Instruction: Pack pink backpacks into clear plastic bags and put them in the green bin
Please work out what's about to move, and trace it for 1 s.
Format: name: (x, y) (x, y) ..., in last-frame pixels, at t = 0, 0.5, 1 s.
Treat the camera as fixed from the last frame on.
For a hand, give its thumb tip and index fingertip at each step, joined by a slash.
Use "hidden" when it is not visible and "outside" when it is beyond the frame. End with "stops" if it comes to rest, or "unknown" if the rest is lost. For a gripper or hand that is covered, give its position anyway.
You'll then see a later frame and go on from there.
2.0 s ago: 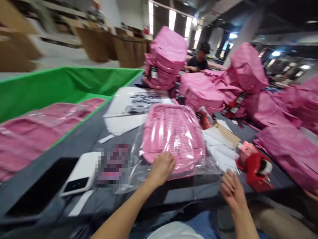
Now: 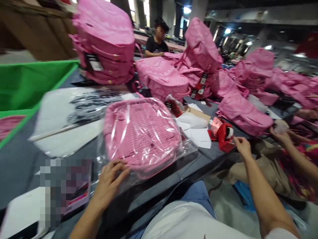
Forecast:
right hand: (232, 135)/(235, 140) (233, 138)/(234, 144) (209, 144)/(211, 151)

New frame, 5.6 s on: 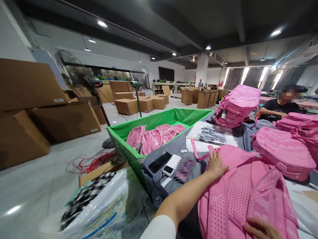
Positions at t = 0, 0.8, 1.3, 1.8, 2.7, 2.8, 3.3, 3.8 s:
pink backpack: (246, 196) (233, 208) (234, 199) (231, 193) (234, 201) (237, 198) (238, 192) (240, 185)
left hand: (229, 165)/(220, 150) (219, 139)/(217, 140) unknown

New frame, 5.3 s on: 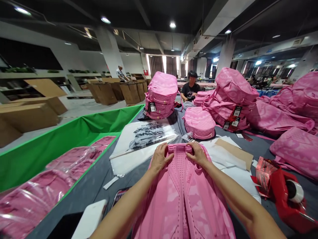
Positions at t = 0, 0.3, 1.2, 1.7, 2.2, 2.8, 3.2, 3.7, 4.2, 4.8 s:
pink backpack: (183, 196) (190, 230) (186, 204) (184, 196) (183, 195) (182, 189) (183, 186) (181, 192) (176, 204) (178, 189)
left hand: (172, 153)/(170, 147) (171, 167)/(171, 158) (191, 167)/(184, 154) (186, 165)/(184, 154) (186, 161)/(184, 152) (183, 170)/(186, 169) (192, 208)/(189, 214) (182, 200)/(186, 193) (183, 215)/(182, 192) (186, 178)/(182, 164)
right hand: (187, 153)/(186, 146) (193, 164)/(190, 161) (189, 150)/(185, 147) unknown

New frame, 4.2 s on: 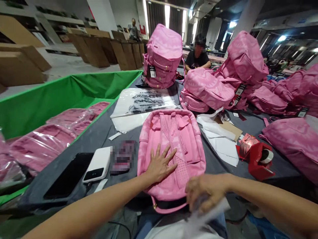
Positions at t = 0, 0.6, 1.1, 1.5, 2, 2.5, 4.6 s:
pink backpack: (171, 154) (175, 147) (172, 140) (171, 135) (172, 148) (174, 155) (174, 155)
clear plastic bag: hidden hidden (145, 104) (145, 100) (166, 89) (168, 116) (153, 109)
white tissue paper sheet: (208, 216) hidden hidden hidden hidden (213, 189) (213, 189)
left hand: (176, 163)/(176, 149) (181, 140)/(179, 130) unknown
right hand: (197, 214)/(191, 213) (158, 117)/(156, 118) (136, 117)/(139, 116) (147, 94)/(147, 98) (181, 55)/(182, 63) (183, 121)/(188, 120) (183, 92)/(184, 97)

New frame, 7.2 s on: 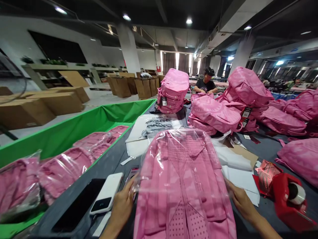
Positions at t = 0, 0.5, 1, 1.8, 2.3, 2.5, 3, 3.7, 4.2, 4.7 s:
pink backpack: (183, 189) (183, 189) (182, 177) (181, 158) stops
clear plastic bag: (181, 166) (185, 193) (182, 177) (177, 170) stops
white tissue paper sheet: hidden hidden outside (213, 209) (223, 227) (221, 232) (208, 230) (224, 215) (223, 227) (228, 225)
right hand: (226, 191)/(218, 180) (235, 235)/(229, 232) (209, 201)/(211, 202) (220, 199)/(220, 205) (232, 222)/(230, 211) (220, 212)/(221, 200) (218, 215)/(215, 207) (231, 216)/(224, 206) outside/(219, 219) outside/(221, 235)

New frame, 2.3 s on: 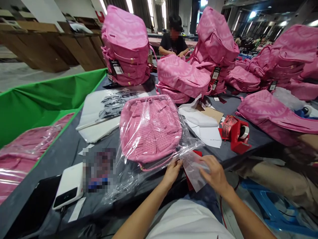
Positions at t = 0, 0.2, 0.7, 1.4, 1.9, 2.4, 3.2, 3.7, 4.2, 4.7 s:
clear plastic bag: (148, 141) (148, 141) (148, 141) (148, 141) (148, 141) (148, 141) (148, 141) (148, 141) (156, 134) (157, 140)
white tissue paper sheet: (195, 170) (193, 173) (183, 176) (196, 162) (195, 170) (199, 167) (199, 183) (193, 180) hidden hidden
left hand: (184, 159)/(184, 158) (187, 161)/(186, 158) (180, 166)/(181, 162) (180, 169)/(188, 162) (186, 165)/(191, 165) (189, 166)/(196, 163) (189, 170)/(197, 169) (183, 170)/(195, 168) unknown
right hand: (200, 165)/(199, 159) (191, 162)/(193, 153) (190, 164)/(188, 159) (200, 161)/(195, 157) (197, 177)/(192, 166) (199, 180)/(192, 175) (204, 185)/(200, 168) (202, 155)/(201, 144) (202, 128)/(196, 126) (210, 151)/(211, 153)

